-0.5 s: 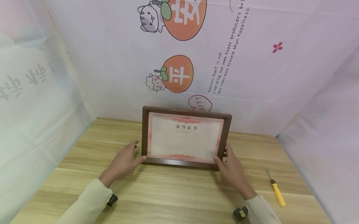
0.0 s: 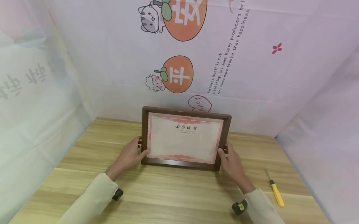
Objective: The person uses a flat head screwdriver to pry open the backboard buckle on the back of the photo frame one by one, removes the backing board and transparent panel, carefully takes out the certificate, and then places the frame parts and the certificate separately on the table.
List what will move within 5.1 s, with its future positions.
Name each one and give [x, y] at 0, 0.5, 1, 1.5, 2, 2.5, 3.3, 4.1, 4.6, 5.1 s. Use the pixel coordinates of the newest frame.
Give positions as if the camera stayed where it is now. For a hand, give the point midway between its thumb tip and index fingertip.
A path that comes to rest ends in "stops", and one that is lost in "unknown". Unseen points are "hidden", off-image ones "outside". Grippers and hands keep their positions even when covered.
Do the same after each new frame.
left hand: [148, 144] [150, 141] [148, 138] [147, 137] [147, 138] [148, 138] [147, 141] [142, 143] stops
right hand: [225, 144] [226, 142] [227, 140] [227, 140] [226, 141] [227, 142] [227, 144] [229, 149] [230, 147] [233, 141]

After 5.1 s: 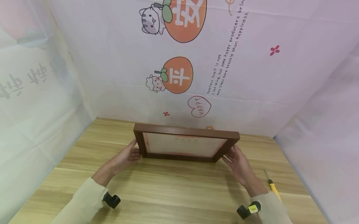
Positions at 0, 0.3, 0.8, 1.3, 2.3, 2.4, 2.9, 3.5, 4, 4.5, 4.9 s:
brown wooden photo frame: [183, 143] [184, 145] [184, 146] [181, 165] [179, 169] [179, 170] [179, 172] stops
left hand: [141, 144] [141, 145] [143, 145] [146, 148] [146, 159] stops
right hand: [232, 141] [230, 143] [231, 144] [225, 150] [220, 160] [220, 162] [219, 164] [219, 165] [218, 165] [218, 166] [222, 166]

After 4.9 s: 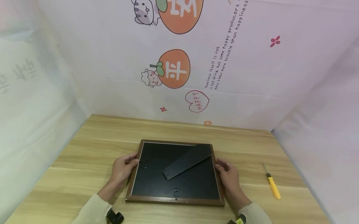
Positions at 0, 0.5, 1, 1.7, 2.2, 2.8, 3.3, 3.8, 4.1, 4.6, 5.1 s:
yellow-handled screwdriver: [271, 182] [271, 182] [271, 182] [267, 179] [247, 166] [215, 159] [190, 162] [176, 163] [172, 163] [162, 161] [156, 160]
right hand: [220, 162] [256, 164] [276, 177] [271, 179] [250, 165] [220, 159] [194, 162] [181, 163] [176, 163] [166, 160] [161, 160]

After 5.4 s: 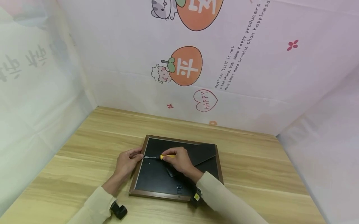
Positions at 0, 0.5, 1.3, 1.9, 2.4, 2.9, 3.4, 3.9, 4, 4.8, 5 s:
brown wooden photo frame: [176, 170] [174, 171] [174, 171] [172, 171] [171, 175] [172, 178] [172, 177] [172, 172] stops
yellow-handled screwdriver: [162, 157] [161, 155] [160, 154] [159, 156] [156, 153] [150, 147] [151, 147] [157, 151] stops
right hand: [165, 157] [165, 153] [165, 153] [162, 155] [157, 152] [148, 148] [148, 149] [159, 150] stops

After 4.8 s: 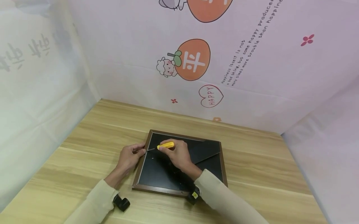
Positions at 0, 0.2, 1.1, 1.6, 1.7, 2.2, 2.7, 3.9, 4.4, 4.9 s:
brown wooden photo frame: [177, 169] [176, 169] [176, 169] [177, 169] [177, 169] [177, 169] [176, 173] [178, 165] [181, 163] [182, 163]
yellow-handled screwdriver: [160, 147] [159, 147] [158, 148] [159, 147] [159, 147] [157, 148] [153, 142] [162, 141] [179, 148] [189, 157]
right hand: [163, 147] [162, 146] [161, 147] [161, 147] [162, 147] [160, 147] [152, 144] [162, 142] [182, 149] [194, 158]

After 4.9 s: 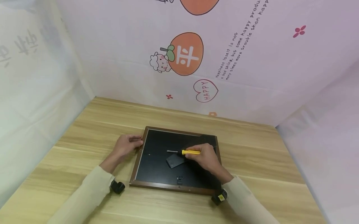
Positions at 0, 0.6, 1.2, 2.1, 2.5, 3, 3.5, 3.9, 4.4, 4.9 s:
brown wooden photo frame: [178, 159] [178, 160] [179, 160] [179, 161] [178, 162] [176, 163] [174, 164] [173, 163] [173, 164] [173, 166]
yellow-handled screwdriver: [185, 152] [195, 152] [198, 152] [199, 151] [197, 150] stops
left hand: [146, 139] [170, 127] [181, 132] [178, 132] [175, 133] [171, 135] [166, 136] [164, 136] [162, 139] [160, 142]
right hand: [190, 153] [200, 154] [204, 154] [204, 152] [203, 152] [202, 151] stops

